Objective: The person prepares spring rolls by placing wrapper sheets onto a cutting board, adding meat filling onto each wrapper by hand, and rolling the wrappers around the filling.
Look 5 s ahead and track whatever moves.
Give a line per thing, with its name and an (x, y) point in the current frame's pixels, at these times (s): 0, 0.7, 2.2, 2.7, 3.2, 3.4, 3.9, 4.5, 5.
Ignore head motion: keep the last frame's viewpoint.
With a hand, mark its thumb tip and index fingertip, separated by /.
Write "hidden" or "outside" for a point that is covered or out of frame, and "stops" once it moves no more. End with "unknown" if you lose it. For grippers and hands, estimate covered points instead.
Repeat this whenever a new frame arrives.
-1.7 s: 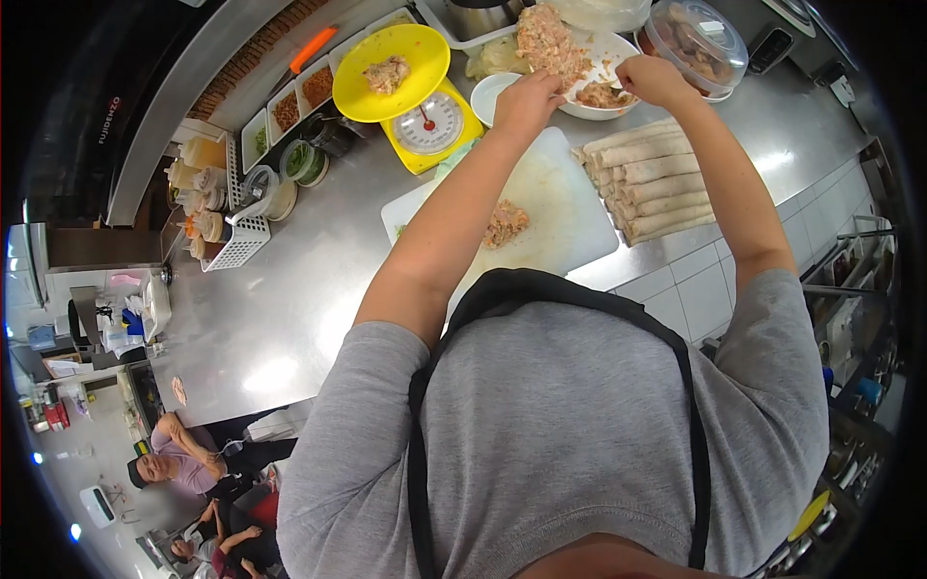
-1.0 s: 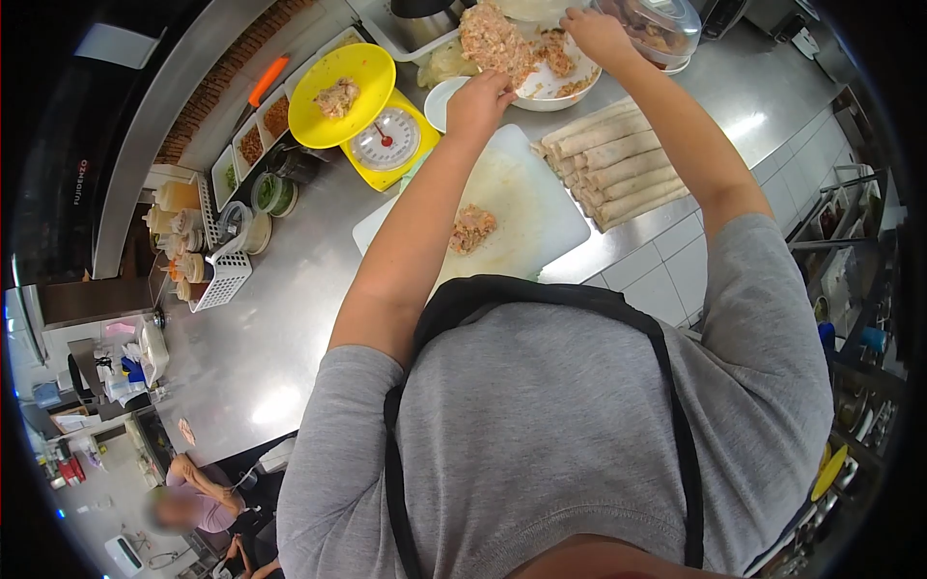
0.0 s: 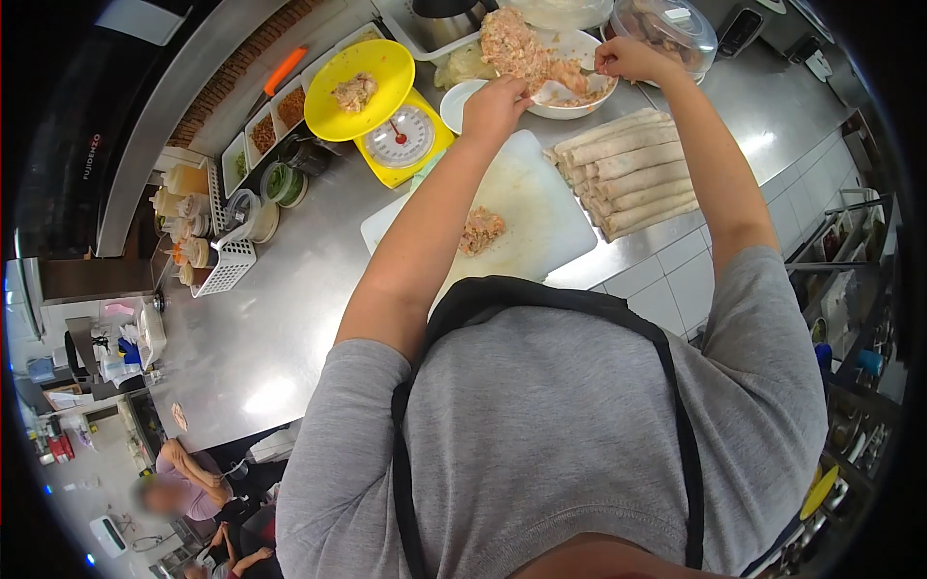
metal spoon: (591, 71) (578, 74) (353, 64) (478, 54) (566, 62) (592, 67) (572, 95) stops
left hand: (531, 101)/(523, 95) (538, 103)/(526, 91) (360, 74)/(356, 57) unknown
right hand: (599, 68)/(598, 69) (594, 77)/(591, 76) (368, 53)/(370, 43) unknown

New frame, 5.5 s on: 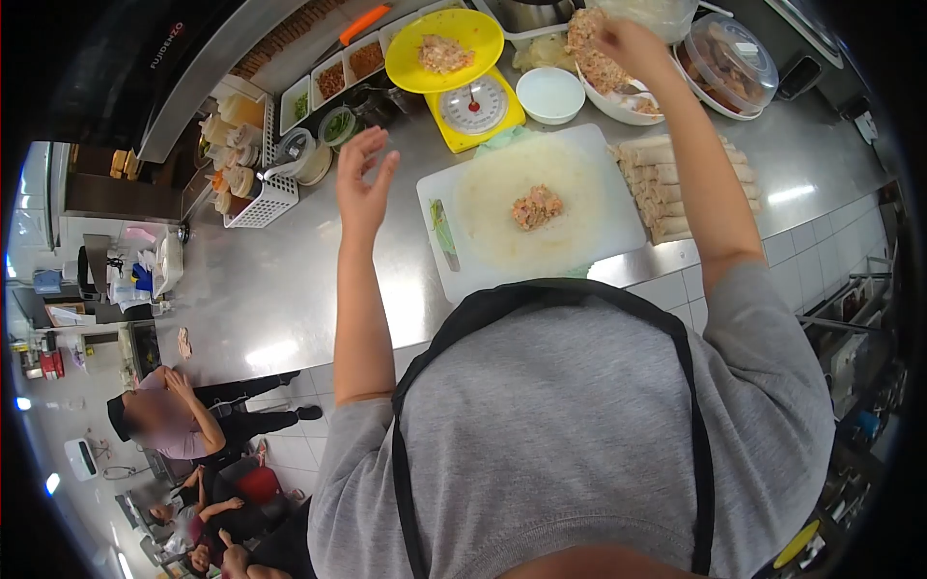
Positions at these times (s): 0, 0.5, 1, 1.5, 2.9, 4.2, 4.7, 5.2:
portion of minced meat filling: (536, 207) (536, 207) (536, 207) (528, 206) (541, 211) (539, 213) (559, 208) (562, 207)
left hand: (393, 149)/(382, 130) (383, 211)/(374, 197) (375, 228)/(366, 214) (465, 232)/(460, 220) (528, 217)/(528, 208) (514, 230)/(512, 213) (563, 220)/(560, 188) (575, 214)/(569, 186)
right hand: (593, 46)/(603, 41) (458, 56)/(455, 43) (629, 11)/(635, 9) (529, 208)/(513, 190) (550, 202)/(541, 194) (571, 216)/(563, 202) (581, 211)/(575, 191) (586, 206)/(580, 190)

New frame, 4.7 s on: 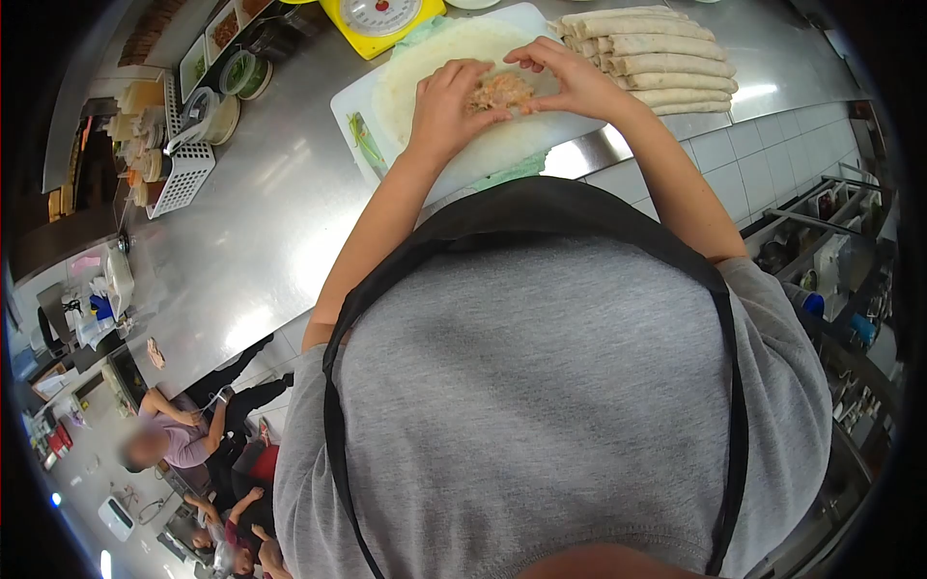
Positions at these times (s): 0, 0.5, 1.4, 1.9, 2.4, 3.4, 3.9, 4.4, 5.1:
portion of minced meat filling: (500, 93) (503, 90) (503, 92) (476, 103) (455, 109) (447, 114) (453, 113) (456, 109) (477, 107)
left hand: (506, 104)/(496, 69) (519, 94)/(507, 64) (500, 109)/(495, 63) (461, 121)/(439, 71) (440, 127)/(424, 90) (420, 137)/(412, 124) (405, 132)/(379, 92) (461, 126)/(441, 66) (459, 118)/(453, 105)
right hand: (526, 91)/(515, 69) (532, 84)/(521, 67) (540, 93)/(526, 75) (527, 88)/(515, 70) (465, 109)/(453, 92) (462, 114)/(458, 105) (460, 111)/(454, 91) (470, 116)/(460, 95) (518, 99)/(505, 89)

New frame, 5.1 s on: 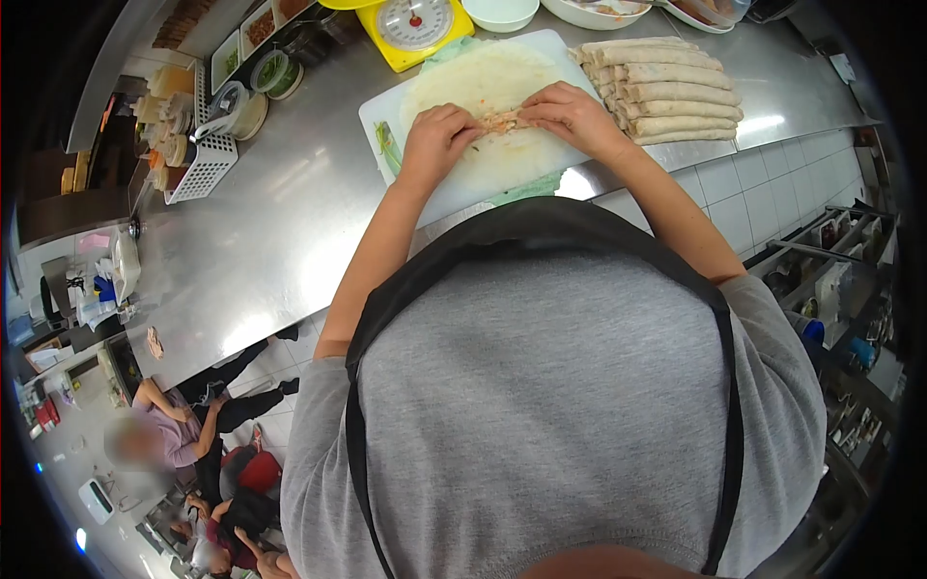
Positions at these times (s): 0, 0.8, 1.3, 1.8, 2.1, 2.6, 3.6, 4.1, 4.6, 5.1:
left hand: (482, 133)/(477, 121) (542, 120)/(534, 92) (540, 121)/(537, 82) (482, 135)/(480, 97) (457, 143)/(450, 103) (426, 145)/(421, 132) (444, 142)/(426, 91) (448, 147)/(435, 91) (444, 143)/(430, 83) (501, 123)/(496, 76)
right hand: (537, 119)/(527, 109) (557, 106)/(551, 93) (559, 114)/(548, 98) (558, 116)/(546, 98) (551, 111)/(541, 94) (456, 136)/(449, 129) (455, 138)/(444, 121) (476, 130)/(464, 110) (530, 120)/(518, 101) (528, 107)/(522, 95)

